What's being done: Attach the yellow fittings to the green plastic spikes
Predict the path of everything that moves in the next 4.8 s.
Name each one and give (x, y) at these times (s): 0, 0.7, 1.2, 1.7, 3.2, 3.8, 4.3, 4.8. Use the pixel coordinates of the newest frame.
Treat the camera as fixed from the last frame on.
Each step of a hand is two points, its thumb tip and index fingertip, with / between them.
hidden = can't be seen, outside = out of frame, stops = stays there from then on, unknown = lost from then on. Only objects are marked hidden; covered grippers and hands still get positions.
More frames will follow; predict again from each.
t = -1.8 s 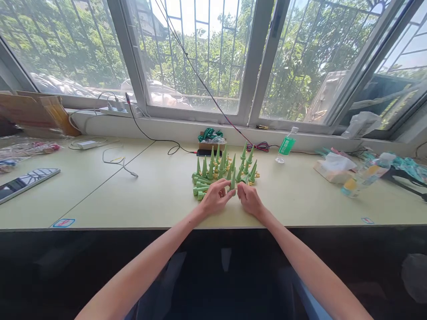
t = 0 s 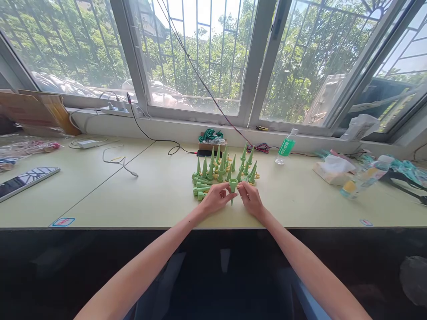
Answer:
left hand: (237, 194)/(229, 196) (232, 187)/(232, 190) (228, 182)/(224, 202) (232, 186)/(229, 197) (233, 190)/(235, 184) (234, 187)/(233, 200) (237, 191)/(232, 193) (237, 195)/(233, 193)

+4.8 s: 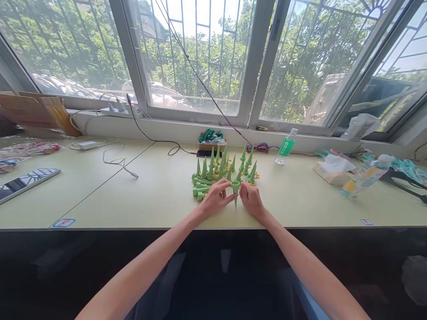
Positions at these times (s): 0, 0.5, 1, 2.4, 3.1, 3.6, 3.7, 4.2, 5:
left hand: (237, 195)/(233, 193) (235, 195)/(235, 187) (229, 192)/(236, 187) (234, 192)/(236, 187) (230, 184)/(230, 201) (235, 189)/(229, 197) (236, 190)/(229, 196) (236, 194)/(236, 183) (227, 183)/(228, 198)

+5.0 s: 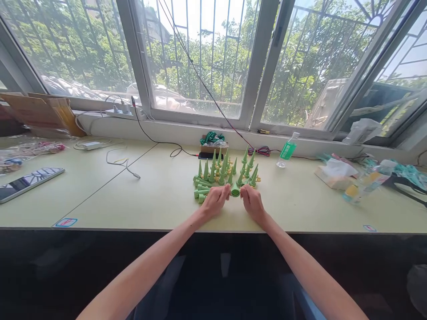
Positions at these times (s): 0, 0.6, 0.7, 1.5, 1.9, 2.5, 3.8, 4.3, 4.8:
left hand: (228, 185)/(229, 201) (236, 194)/(228, 199) (237, 196)/(230, 199) (236, 195)/(236, 190) (234, 189)/(233, 195) (236, 192)/(228, 201) (231, 191)/(234, 189) (236, 193)/(230, 199) (236, 198)/(236, 192)

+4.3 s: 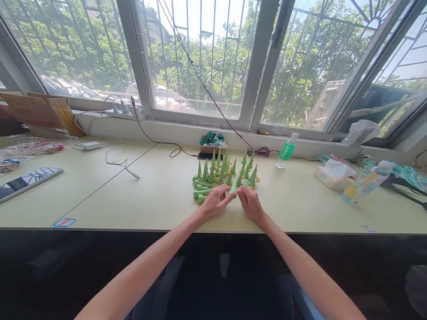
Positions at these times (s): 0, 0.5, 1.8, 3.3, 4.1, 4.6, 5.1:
left hand: (236, 193)/(229, 199) (235, 198)/(235, 193) (236, 196)/(234, 188) (228, 186)/(231, 201) (228, 186)/(227, 204) (234, 194)/(232, 194) (236, 197)/(235, 193)

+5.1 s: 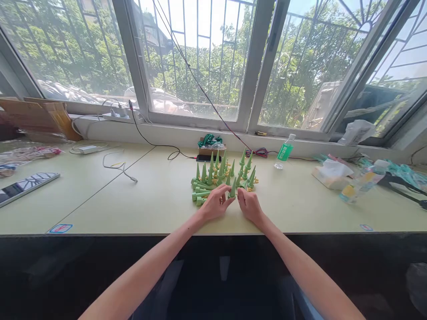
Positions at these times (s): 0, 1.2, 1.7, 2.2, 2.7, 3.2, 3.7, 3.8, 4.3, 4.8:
left hand: (235, 198)/(234, 195) (229, 187)/(229, 204) (234, 192)/(224, 201) (236, 198)/(226, 198) (235, 197)/(228, 197) (235, 198)/(237, 190) (227, 187)/(229, 202) (227, 187)/(228, 206) (232, 192)/(228, 205) (236, 199)/(232, 195)

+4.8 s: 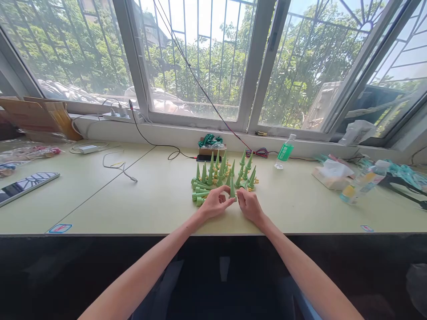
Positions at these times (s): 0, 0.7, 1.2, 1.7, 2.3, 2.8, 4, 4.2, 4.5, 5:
left hand: (236, 199)/(232, 196) (234, 198)/(231, 196) (231, 189)/(229, 198) (232, 190)/(229, 207) (236, 199)/(230, 199) (234, 193)/(232, 194) (228, 186)/(235, 208) (228, 187)/(230, 210) (230, 189)/(226, 208) (235, 200)/(236, 190)

